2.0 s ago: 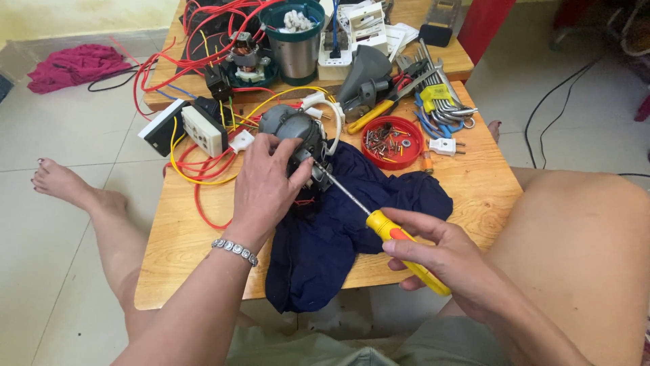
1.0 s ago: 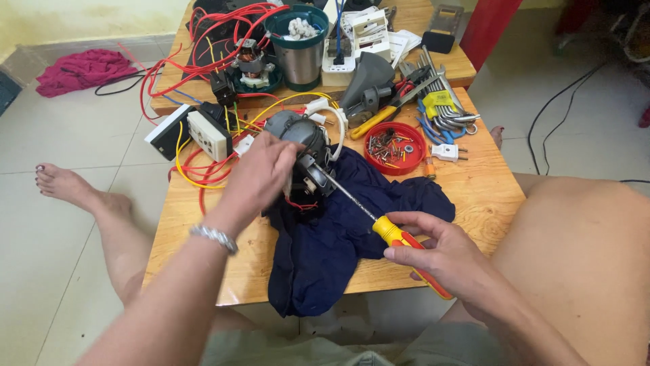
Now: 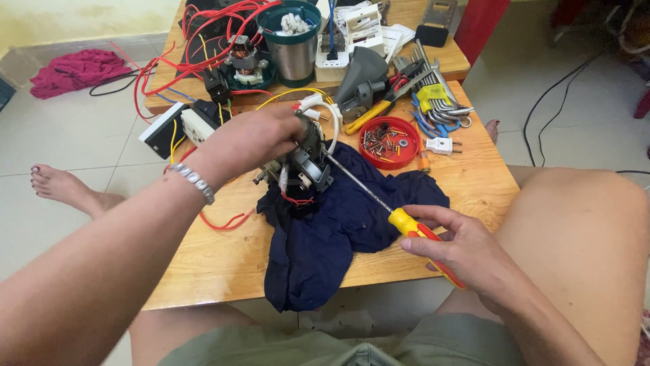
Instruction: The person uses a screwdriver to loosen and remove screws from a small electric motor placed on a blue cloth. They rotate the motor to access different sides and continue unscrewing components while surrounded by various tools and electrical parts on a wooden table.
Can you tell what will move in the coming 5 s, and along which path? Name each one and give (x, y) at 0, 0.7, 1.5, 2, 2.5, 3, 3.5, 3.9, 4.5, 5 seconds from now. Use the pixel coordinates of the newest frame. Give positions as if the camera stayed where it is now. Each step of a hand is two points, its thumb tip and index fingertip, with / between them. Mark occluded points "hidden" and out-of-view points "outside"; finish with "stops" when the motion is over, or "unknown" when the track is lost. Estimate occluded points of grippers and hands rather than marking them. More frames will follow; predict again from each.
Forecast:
yellow and red screwdriver: (402, 221) (399, 228) (416, 221) (411, 218) (408, 220) (400, 222) (404, 224) stops
grey electric motor: (305, 155) (292, 147) (297, 140) (288, 137) (283, 125) (291, 131) (303, 130) (308, 122) (304, 123) (300, 132)
left hand: (289, 142)/(292, 137) (385, 144)/(386, 140) (323, 163)/(277, 162) (288, 149)/(268, 159) (270, 136)/(278, 151) (290, 140)/(276, 151) (311, 149)/(299, 131) (341, 147)/(310, 138) (331, 141)/(322, 146) (308, 140)/(308, 138)
right hand: (405, 246)/(402, 218) (405, 247)/(395, 223) (427, 230)/(408, 225) (423, 229)/(404, 224) (418, 230)/(401, 222) (411, 232)/(397, 224) (413, 235)/(400, 227) stops

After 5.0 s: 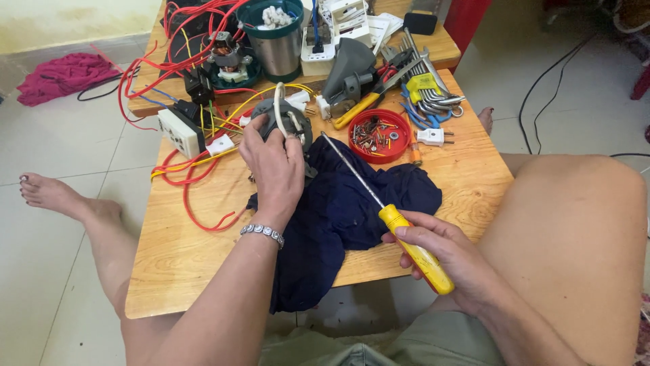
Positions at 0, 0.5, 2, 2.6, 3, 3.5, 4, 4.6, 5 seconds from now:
grey electric motor: (281, 129) (281, 133) (291, 132) (296, 132) stops
left hand: (290, 137)/(291, 136) (283, 142)/(274, 138) (272, 170)/(256, 159) (273, 169)/(260, 154) (247, 145)/(266, 150) (273, 147)/(269, 145) (282, 156)/(271, 144) (294, 169)/(305, 176) (304, 163)/(310, 169)
right hand: (403, 232)/(389, 219) (398, 233)/(388, 221) (387, 238)/(386, 227) stops

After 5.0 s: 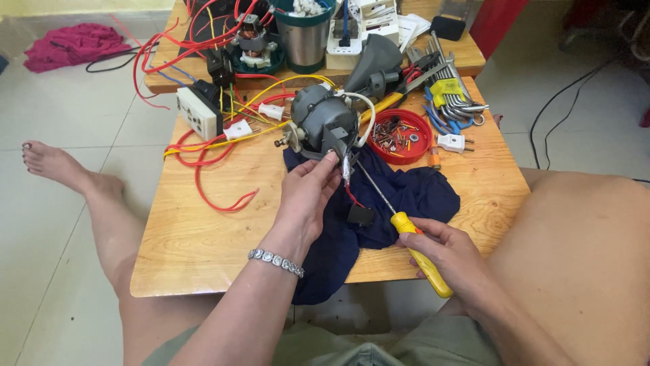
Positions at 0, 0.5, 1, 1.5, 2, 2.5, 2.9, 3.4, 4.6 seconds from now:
yellow and red screwdriver: (403, 225) (400, 227) (399, 226) (388, 232) (365, 201) (368, 193) (367, 199) (362, 186) (371, 200)
grey electric motor: (325, 122) (306, 128) (307, 125) (309, 128) (311, 132) stops
left hand: (329, 154)/(333, 161) (276, 151)/(273, 154) (305, 153)/(279, 146) (284, 148)/(277, 142) (280, 154)/(274, 145) (282, 157)/(275, 143) (278, 157)/(275, 142) (276, 155)/(277, 148) (283, 157)/(276, 142)
right hand: (406, 238)/(402, 226) (404, 244)/(399, 229) (398, 245)/(404, 223) (393, 254)/(392, 223) (372, 217)/(368, 190) (375, 201)/(371, 183) (376, 213)/(372, 202) (370, 202)/(367, 186) (389, 194)/(374, 209)

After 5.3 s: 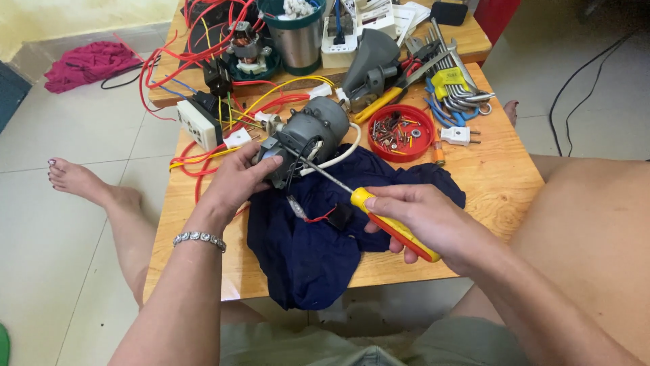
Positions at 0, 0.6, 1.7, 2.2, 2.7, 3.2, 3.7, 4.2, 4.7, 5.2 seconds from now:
yellow and red screwdriver: (364, 199) (363, 200) (363, 197) (362, 199) (360, 196) (364, 191) (366, 190) (371, 185) (365, 194) (367, 193)
right hand: (370, 206)/(370, 193) (373, 197)/(366, 197) (378, 188)/(372, 204) (379, 191)/(373, 207) (382, 188)/(367, 205) (386, 182)/(368, 198) (368, 201)/(364, 181) (385, 192)/(374, 181) (375, 204)/(371, 193) (376, 206)/(371, 183)

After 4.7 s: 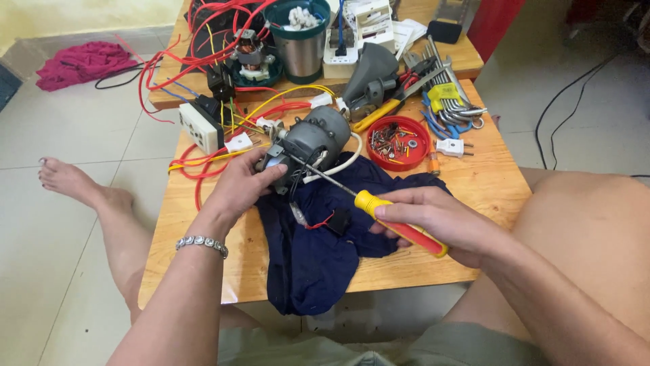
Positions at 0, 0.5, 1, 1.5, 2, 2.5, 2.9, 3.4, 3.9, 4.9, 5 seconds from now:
right hand: (378, 212)/(372, 201) (379, 214)/(373, 192) (378, 213)/(375, 206) (377, 215)/(376, 202) (383, 223)/(384, 197) (381, 217)/(380, 205) (377, 217)/(379, 200) (379, 210)/(376, 213) (378, 223)/(379, 205) (376, 230)/(378, 198) (374, 224)/(374, 210)

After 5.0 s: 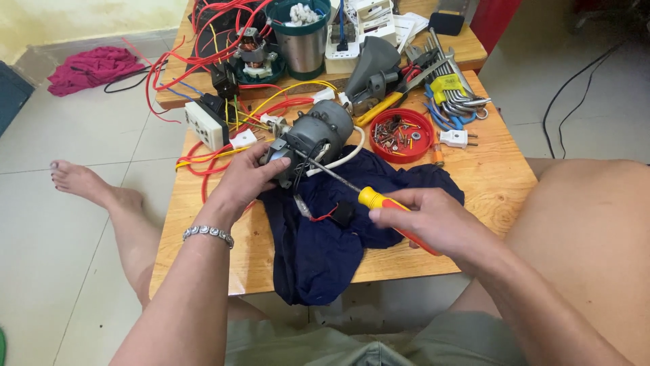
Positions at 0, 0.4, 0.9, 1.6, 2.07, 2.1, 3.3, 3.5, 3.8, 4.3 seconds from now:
left hand: (289, 162)/(278, 146) (289, 162)/(278, 146) (289, 163)/(279, 147) (288, 161)/(279, 146) (289, 162)/(281, 148) (289, 162)/(282, 148) (289, 162)/(277, 145) (289, 162)/(273, 141) (295, 164)/(271, 140) (295, 166)/(264, 129)
right hand: (376, 216)/(377, 202) (382, 212)/(379, 191) (385, 206)/(379, 186) (379, 216)/(377, 183) (379, 208)/(384, 194) (380, 207)/(382, 193) (391, 219)/(384, 192) (389, 224)/(384, 196) (388, 225)/(384, 197) (388, 219)/(385, 192)

